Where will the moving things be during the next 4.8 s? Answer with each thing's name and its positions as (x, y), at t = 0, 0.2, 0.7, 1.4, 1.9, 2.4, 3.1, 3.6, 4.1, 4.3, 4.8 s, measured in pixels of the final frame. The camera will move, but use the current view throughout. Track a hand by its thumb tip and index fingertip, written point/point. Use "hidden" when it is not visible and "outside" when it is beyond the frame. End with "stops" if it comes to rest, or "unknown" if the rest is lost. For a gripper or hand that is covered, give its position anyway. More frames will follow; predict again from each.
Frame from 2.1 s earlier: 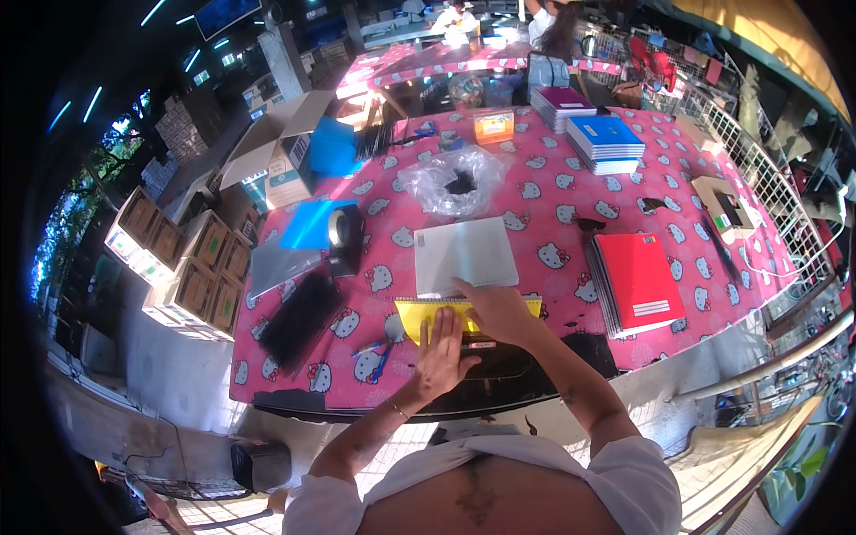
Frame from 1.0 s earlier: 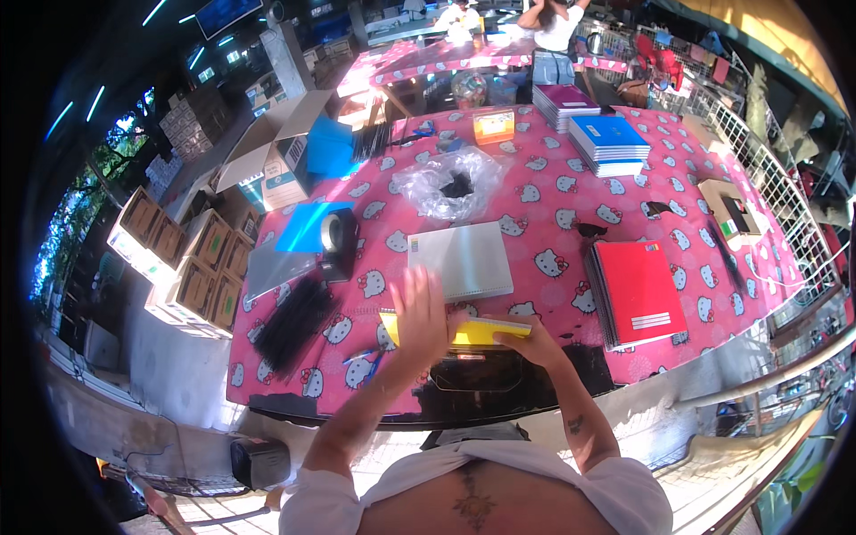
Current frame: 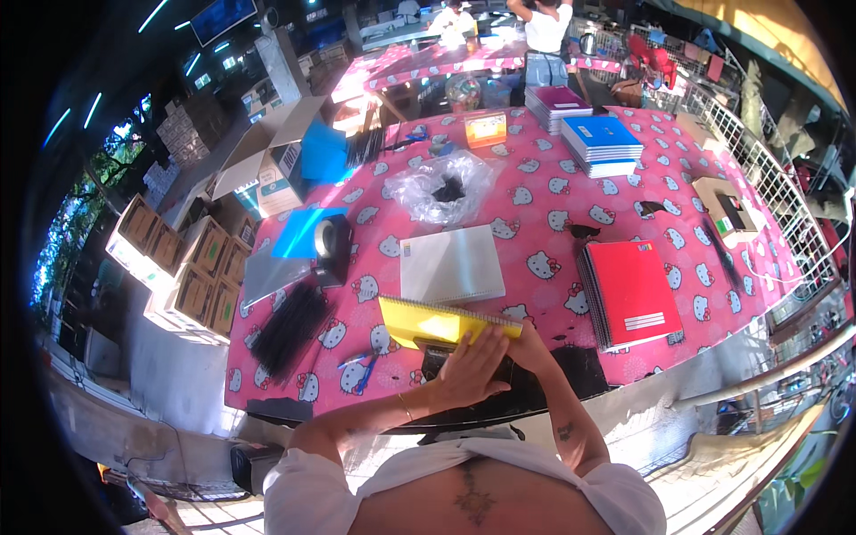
yellow spiral notebook: (448, 326) (456, 321) (490, 356) (486, 343) (497, 341) (489, 333) (676, 256) (630, 294) (637, 291) stops
blue-handled pliers: (362, 365) (362, 365) (374, 368) (401, 365) (396, 346) (364, 371) stops
left hand: (501, 386)/(495, 343) (526, 356)/(517, 306) (381, 380)/(366, 352) (397, 349)/(414, 348) (398, 351)/(402, 333) (476, 329)/(478, 313) (663, 200)/(652, 170) (633, 273)/(633, 243) (523, 257)/(526, 233) (443, 310)/(447, 291) (455, 290)/(459, 283)
right hand: (490, 336)/(488, 319) (501, 339)/(497, 324) (447, 402)/(449, 389) (429, 324)/(432, 315) (430, 330)/(427, 307) (662, 303)/(677, 286) (696, 298)/(695, 285) (648, 330)/(643, 335) (643, 352)/(655, 342) (540, 350)/(549, 328) (523, 327)/(532, 311)

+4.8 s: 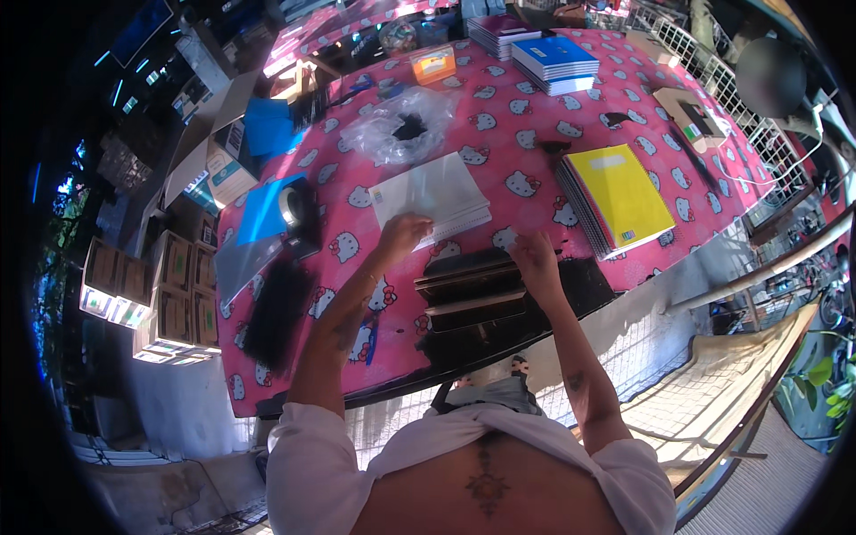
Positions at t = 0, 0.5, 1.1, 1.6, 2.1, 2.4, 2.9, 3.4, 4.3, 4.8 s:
white notebook: (428, 198) (428, 198) (418, 199) (479, 217) (464, 257) (448, 266) (443, 271) (459, 265) stops
left hand: (428, 229)/(430, 221) (418, 234)/(421, 226) (425, 230)/(424, 219) (458, 199)/(475, 173) (445, 269)/(456, 237) (407, 301)/(385, 279) (323, 283)/(321, 284) (374, 287)/(368, 275) (381, 275)/(375, 257) (390, 279)/(384, 269)
right hand: (511, 248)/(516, 230) (498, 225)/(499, 220) (479, 207)/(473, 198) (519, 238)/(513, 219) (504, 261)/(505, 236) (487, 275)/(497, 248) (436, 281)/(429, 254) (392, 268)/(390, 264) (398, 271)/(393, 262) (405, 274)/(395, 265)

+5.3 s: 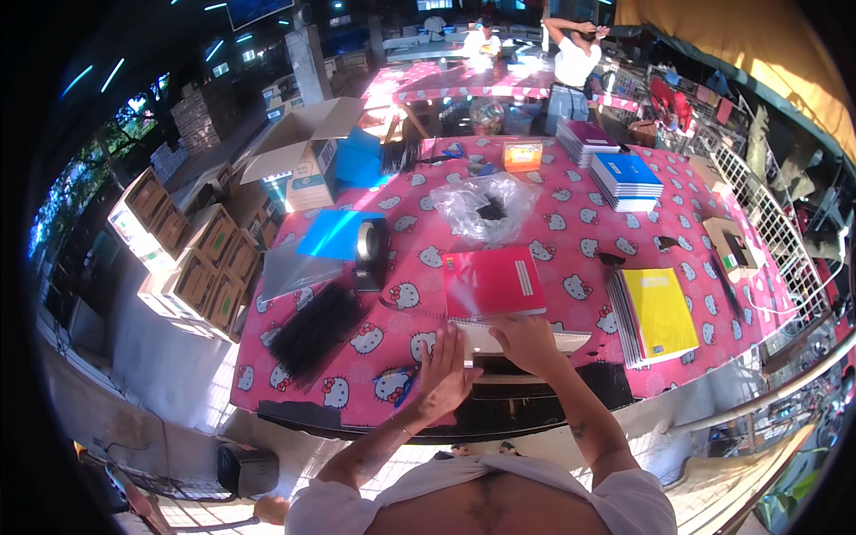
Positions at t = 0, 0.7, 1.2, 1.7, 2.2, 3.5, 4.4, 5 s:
white notebook: (516, 337) (518, 333) (517, 336) (523, 329) (516, 335) (518, 331) (554, 332) (556, 351)
blue-handled pliers: (400, 384) (400, 384) (400, 384) (400, 384) (400, 384) (400, 384) (415, 367) (417, 351)
dark slotted binding stand: (511, 374) (511, 374) (511, 374) (511, 374) (511, 374) (511, 374) (536, 367) (524, 371)
black spiral coil: (415, 329) (428, 313) (439, 314) (474, 317) (510, 323) (511, 316) (557, 323) (561, 336)
left hand: (480, 370)/(458, 335) (490, 343)/(468, 302) (498, 326)/(476, 281) (510, 340)/(505, 309) (530, 348)/(519, 314) (565, 333)/(542, 287) (431, 371)/(402, 343) (406, 344)/(417, 339)
right hand: (493, 330)/(489, 320) (526, 334)/(516, 318) (522, 339)/(511, 319) (561, 339)/(574, 294) (549, 345)/(541, 330) (553, 338)/(546, 328) (564, 379)/(574, 363) (505, 355)/(508, 334)

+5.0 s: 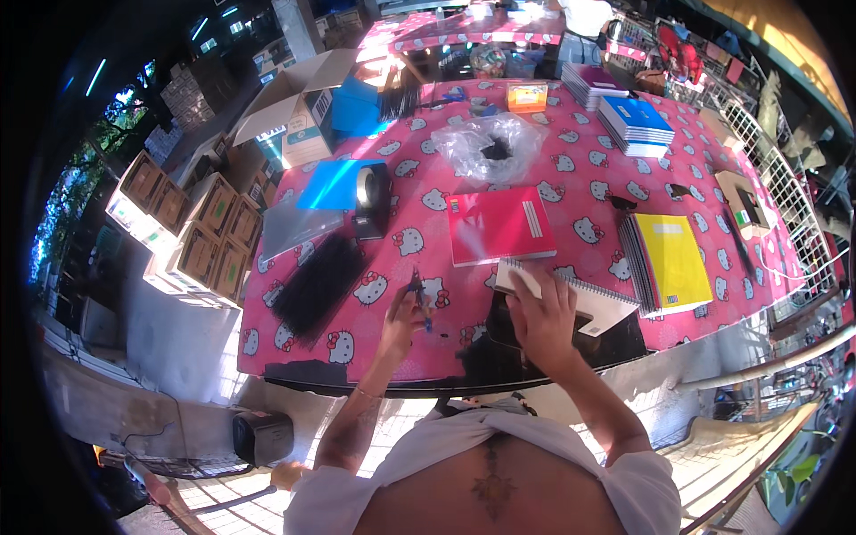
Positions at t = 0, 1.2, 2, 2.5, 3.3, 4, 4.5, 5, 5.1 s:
white notebook: (568, 297) (577, 301) (649, 220) (696, 226) (675, 262) stops
pinkish-red notebook: (500, 225) (500, 225) (500, 225) (500, 225) (500, 225) (500, 225) (501, 226) (572, 234) (565, 246)
blue-handled pliers: (420, 300) (496, 300) (438, 309) (410, 313) stops
dark slotted binding stand: (524, 328) (524, 328) (524, 328) (524, 328) (524, 328) (524, 328) (534, 312) (538, 330) (538, 330)
black spiral coil: (572, 281) (582, 291) (672, 181) (662, 232) (647, 262) (647, 262) (647, 262) hidden hidden
left hand: (409, 293)/(420, 287) (480, 283)/(497, 292) (597, 184)/(599, 146) (673, 242)/(666, 213) (521, 441)/(552, 439) (377, 505)/(396, 500) (491, 259)/(495, 250) (545, 186)/(545, 176) (558, 196)/(561, 178)
right hand: (514, 301)/(517, 277) (513, 272)/(516, 263) (684, 239)/(691, 219) (724, 241)/(731, 229) (709, 418)/(697, 422) (645, 507)/(625, 511) (548, 318)/(549, 294) (604, 269)/(610, 250) (609, 281)/(602, 270)

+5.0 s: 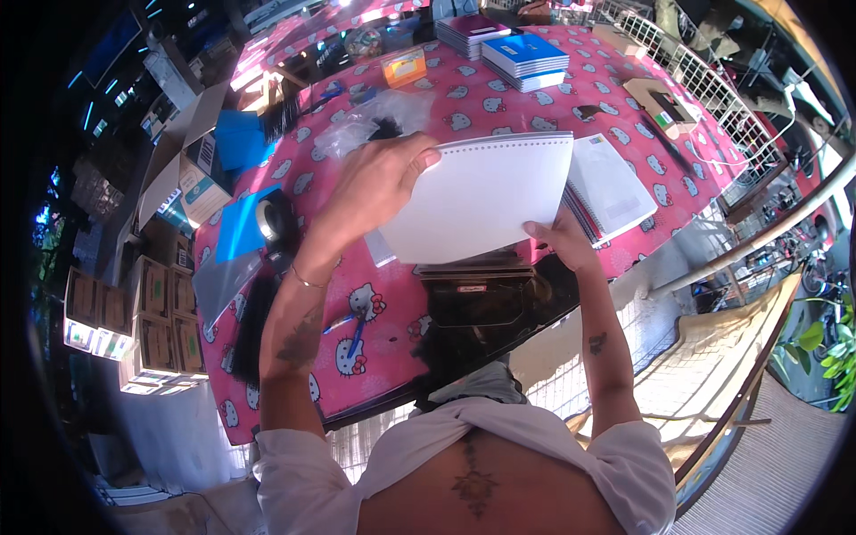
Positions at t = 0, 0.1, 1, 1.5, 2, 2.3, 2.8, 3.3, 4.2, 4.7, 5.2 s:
pinkish-red notebook: (479, 198) (475, 213) (491, 269) (534, 216) (443, 316) (484, 274) (526, 242) (474, 259) (473, 265) (485, 259) (486, 255)
brown cover sheet with white underside: (479, 198) (475, 213) (445, 163) (408, 202) stops
black spiral coil: hidden hidden hidden hidden hidden hidden hidden hidden (273, 311) (374, 275) (378, 263)
left hand: (429, 162)/(426, 151) (443, 169)/(440, 148) (381, 153)/(379, 146) (397, 237)/(399, 221) (390, 340)/(381, 327) (420, 295)/(412, 276) (456, 256)/(454, 236) (429, 264)/(404, 232) (288, 305)/(280, 299) (383, 284)/(378, 267) (394, 269)/(388, 260)
right hand: (527, 221)/(528, 199) (536, 232)/(526, 221) (541, 291)/(538, 278) (580, 295)/(580, 276) (493, 332)/(491, 325) (530, 298)/(530, 291) (543, 273)/(545, 264) (522, 280)/(536, 249) (434, 271)/(421, 244) (418, 261)/(416, 253) (414, 255)/(409, 247)

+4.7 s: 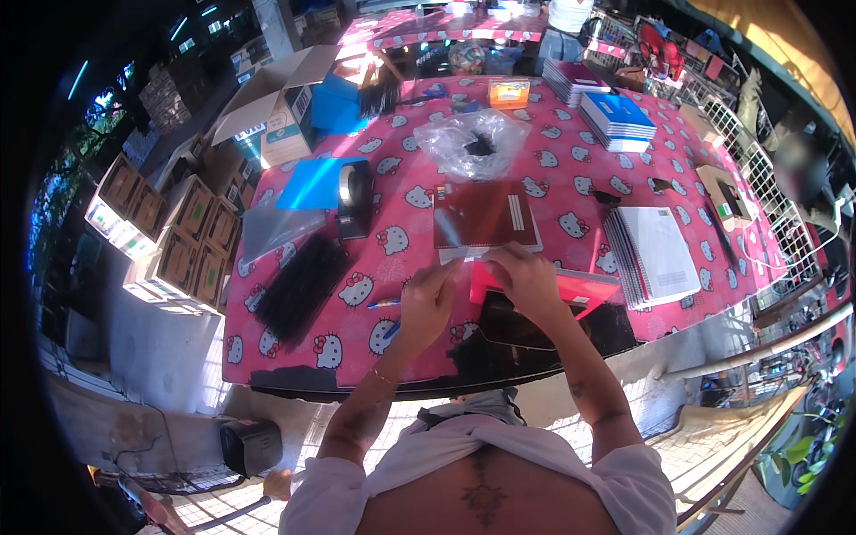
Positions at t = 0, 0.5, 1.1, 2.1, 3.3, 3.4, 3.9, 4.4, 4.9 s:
pinkish-red notebook: (551, 285) (554, 281) (549, 285) (548, 285) (537, 280) (534, 279) (532, 281) (547, 287) (533, 280)
black spiral coil: (448, 266) (455, 256) (457, 256) (460, 254) (470, 254) (476, 249) (486, 253) (465, 258) (535, 265)
left hand: (453, 277)/(454, 260) (467, 267)/(466, 257) (473, 265)/(470, 248) (489, 265)/(486, 253) (512, 301)/(490, 251) (514, 306)/(496, 259) (521, 297)/(503, 249) (522, 285)/(517, 254) (530, 313)/(517, 268)
right hand: (493, 266)/(494, 259) (492, 261)/(489, 252) (490, 265)/(488, 258) (504, 268)/(499, 257) (550, 278)/(547, 264) (549, 280)/(548, 266) (545, 280)/(543, 266) (581, 297)/(590, 258) (567, 297)/(561, 276)

